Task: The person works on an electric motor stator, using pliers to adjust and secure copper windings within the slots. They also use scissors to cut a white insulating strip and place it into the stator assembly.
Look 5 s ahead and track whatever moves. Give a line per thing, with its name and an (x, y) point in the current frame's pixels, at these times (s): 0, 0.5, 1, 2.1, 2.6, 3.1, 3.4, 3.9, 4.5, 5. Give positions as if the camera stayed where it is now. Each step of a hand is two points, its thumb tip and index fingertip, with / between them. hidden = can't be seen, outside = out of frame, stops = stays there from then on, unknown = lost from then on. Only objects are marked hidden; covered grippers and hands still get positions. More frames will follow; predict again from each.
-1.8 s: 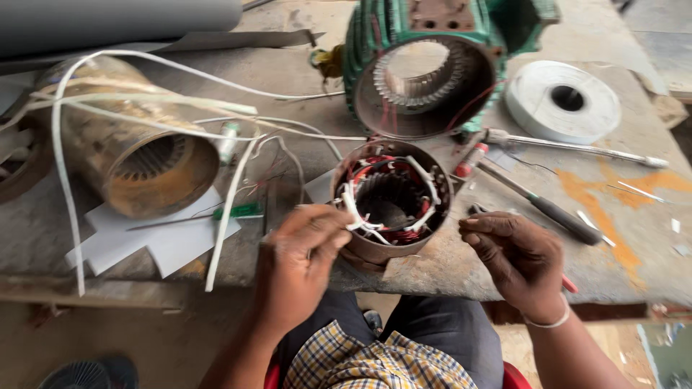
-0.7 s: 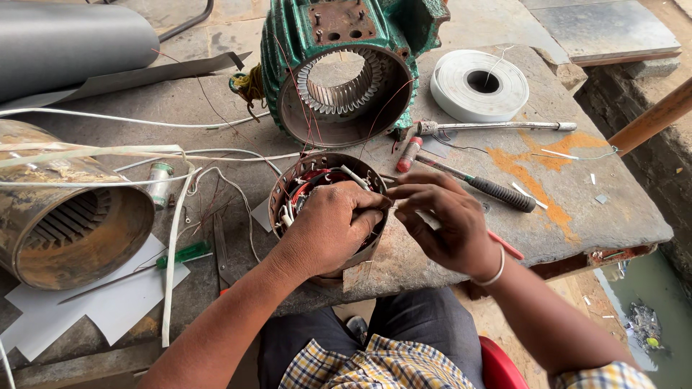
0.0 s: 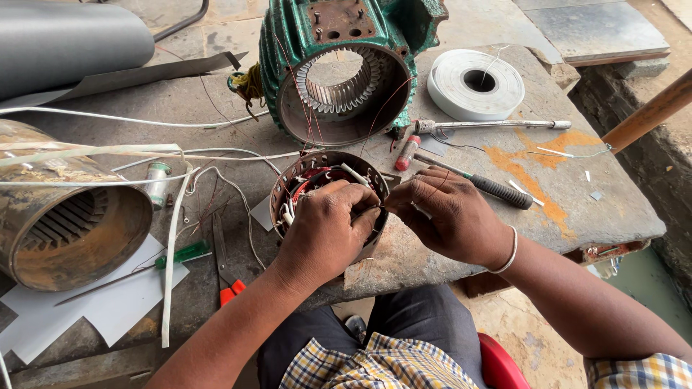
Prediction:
left hand: (378, 212)/(373, 203) (381, 217)/(376, 211) (377, 212)/(379, 204) (380, 210)/(378, 202) (382, 212)/(376, 209) (386, 213)/(379, 211) (386, 212)/(379, 210) (369, 217)/(371, 204) (335, 209)/(337, 201) (355, 210)/(356, 200)
right hand: (397, 212)/(396, 204) (403, 210)/(406, 205) (413, 217)/(391, 205) (414, 222)/(390, 206) (411, 226)/(401, 205) (405, 216)/(405, 209) (400, 217)/(394, 204) (406, 233)/(389, 215) (371, 225)/(364, 208) (386, 236)/(377, 217)

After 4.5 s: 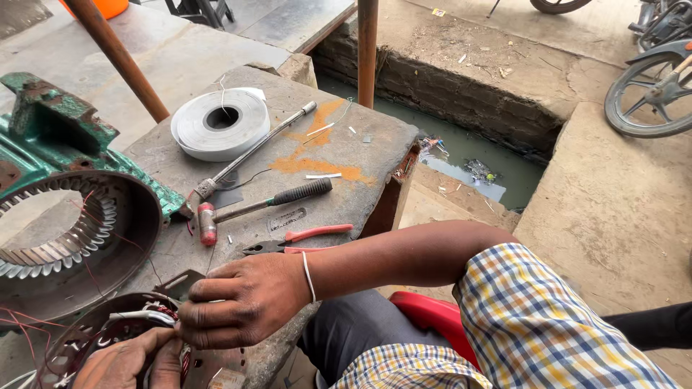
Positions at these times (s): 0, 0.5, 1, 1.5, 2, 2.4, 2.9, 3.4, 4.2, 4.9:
red-handled pliers: (292, 242) (292, 242) (292, 242) (292, 242) (292, 242) (292, 242) (292, 242) (292, 242) (299, 227) (276, 275)
thin copper wire end: hidden hidden hidden (230, 313) (233, 309) (219, 301) (218, 302) (214, 310) (218, 296) (221, 284)
left hand: (179, 335)/(175, 325) (180, 333)/(171, 324) (192, 328)/(182, 320) (198, 320)/(190, 316) (198, 317)/(194, 318) (199, 317)/(195, 318) (200, 319)/(194, 316) (201, 321)/(194, 316) (206, 319)/(202, 311) (211, 319)/(206, 312)
right hand: (206, 332)/(181, 327) (227, 328)/(197, 326) (226, 306)/(208, 298) (234, 294)/(225, 287) (236, 294)/(232, 285) (230, 285)/(236, 287) (232, 291)/(238, 286) (250, 278)/(250, 277) (339, 241)/(330, 232) (324, 265)/(290, 240)

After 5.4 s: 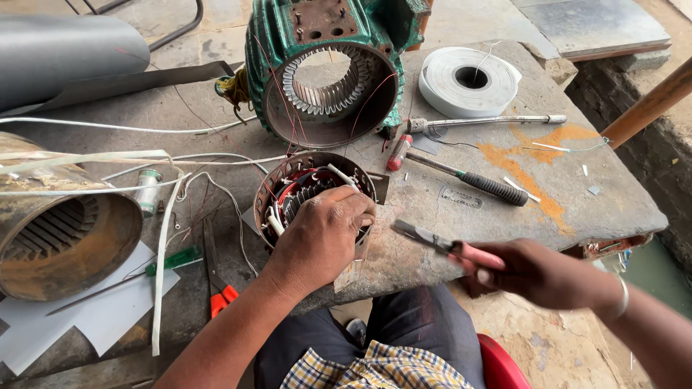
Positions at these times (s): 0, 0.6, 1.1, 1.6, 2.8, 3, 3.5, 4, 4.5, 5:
red-handled pliers: (454, 249) (445, 226) (465, 225) (446, 236) (447, 228) (448, 243) (454, 275) (376, 275) (363, 265) (370, 263)
left hand: (369, 218)/(368, 215) (368, 214)/(366, 213) (367, 213)/(366, 211) (367, 217)/(368, 210) (366, 217)/(367, 213) (367, 215)/(365, 211) (373, 223)/(373, 209) (334, 203)/(334, 204) (337, 206)/(334, 209) (328, 202)/(325, 199)
right hand: (475, 273)/(450, 243) (466, 244)/(457, 206) (477, 242)/(484, 206) (470, 269)/(449, 235) (469, 246)/(455, 221) (483, 271)/(453, 255) (466, 307)/(442, 287) (395, 296)/(345, 285) (375, 286)/(341, 281) (385, 291)/(358, 293)

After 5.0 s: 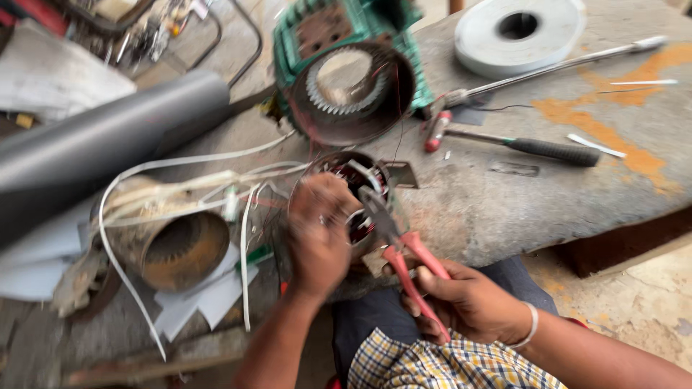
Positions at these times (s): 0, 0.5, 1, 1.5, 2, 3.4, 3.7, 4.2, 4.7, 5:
red-handled pliers: (402, 249) (475, 248) (510, 209) (484, 192) (482, 197) (504, 187) stops
orange-handled scissors: (284, 289) (284, 289) (284, 289) (284, 289) (284, 289) (311, 297) (341, 316) (355, 296) (361, 313) (351, 322)
short white insulating sleeve piece: hidden hidden hidden hidden hidden hidden hidden hidden (282, 254) (307, 285)
thin white sleeve offcut: hidden hidden hidden hidden hidden hidden (271, 256) (271, 256) (284, 247) (311, 275)
left hand: (347, 197)/(345, 194) (278, 222)/(274, 221) (390, 212)/(391, 198) (396, 209)/(396, 199) (393, 207)/(396, 199) (318, 262)/(290, 243) (340, 291)/(322, 270) (265, 265)/(267, 252) (278, 262)/(278, 259) (305, 287)/(289, 274)
right hand: (424, 274)/(402, 277) (502, 276)/(474, 264) (539, 247)/(525, 190) (543, 196)/(495, 175) (545, 201)/(488, 177) (382, 336)/(376, 329) (373, 336)/(359, 328) (376, 331)/(366, 321) (382, 345)/(376, 333) (371, 351)/(368, 342)

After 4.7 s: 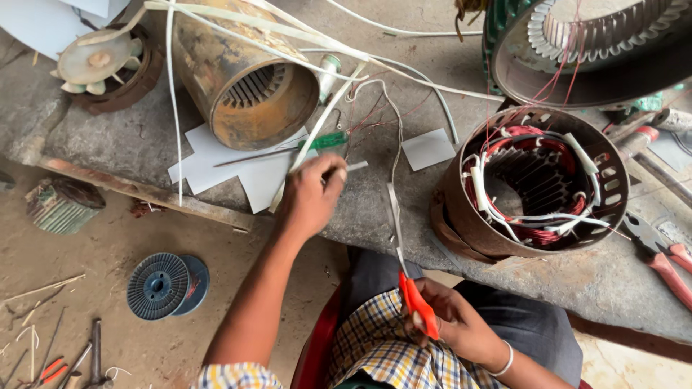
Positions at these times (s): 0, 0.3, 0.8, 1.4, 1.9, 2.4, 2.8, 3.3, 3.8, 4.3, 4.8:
orange-handled scissors: (405, 276) (389, 276) (383, 270) (386, 265) (375, 231) (413, 264) (396, 261) (403, 223) stops
short white insulating sleeve piece: (348, 168) (367, 219) (369, 219) (368, 221) (341, 172) (340, 172) (327, 238) (387, 229) (456, 219) (538, 207) (536, 210)
thin white sleeve offcut: (360, 164) (384, 214) (382, 214) (381, 213) (371, 201) (359, 187) (348, 175) stops
white sleeved lead wire: (562, 217) (562, 217) (562, 217) (562, 217) (562, 217) (562, 217) (562, 217) (562, 217) (562, 217) (578, 218) (567, 220)
left hand: (340, 174)/(340, 171) (363, 219)/(352, 196) (365, 219)/(354, 191) (363, 221)/(348, 191) (343, 180)/(327, 153) (334, 169)/(331, 163) (325, 239)/(327, 239) (311, 261)/(312, 255) (531, 281)/(559, 245) (575, 223)/(575, 210) (564, 223)/(572, 210)
right hand: (413, 316)/(401, 296) (397, 314)/(390, 300) (391, 303)/(386, 301) (392, 298)/(382, 293) (398, 279)/(386, 248) (430, 292)/(430, 273) (395, 301)/(383, 263) (390, 284)/(392, 239) (565, 287)/(567, 283) (567, 233)/(570, 219) (570, 235)/(567, 218)

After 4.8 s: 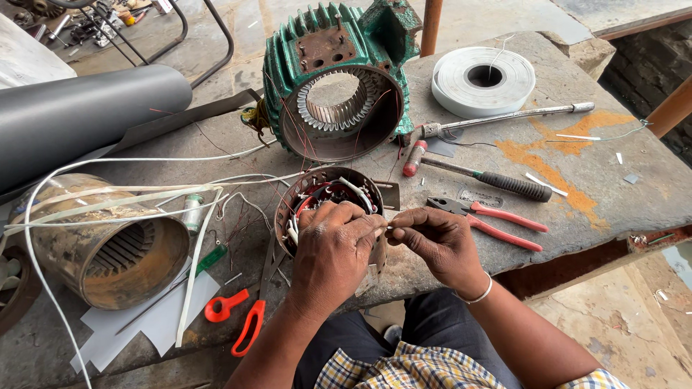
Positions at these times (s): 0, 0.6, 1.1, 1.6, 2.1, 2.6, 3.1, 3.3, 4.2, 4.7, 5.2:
short white insulating sleeve piece: (388, 228) (361, 226) (340, 220) (391, 232) (446, 246) stops
white sleeved lead wire: (381, 229) (359, 232) (337, 220) (345, 216) (340, 222) (340, 218) (335, 219) (337, 220) hidden hidden (337, 219)
left hand: (379, 232)/(380, 220) (357, 226)/(358, 198) (338, 228)/(339, 203) (344, 218)/(349, 205) (338, 226)/(319, 199) (336, 225)/(334, 213) (336, 226)/(332, 213) (331, 227)/(330, 217) (336, 218)/(339, 214) (343, 220)/(344, 214) (323, 240)/(324, 220)
right hand: (401, 236)/(394, 225) (372, 235)/(366, 219) (356, 226)/(344, 216) (410, 210)/(403, 196) (349, 223)/(343, 215) (352, 222)/(349, 216) (350, 224)/(347, 218) (350, 224)/(348, 219) (362, 218)/(346, 199) (359, 217)/(345, 188) (364, 208)/(350, 203)

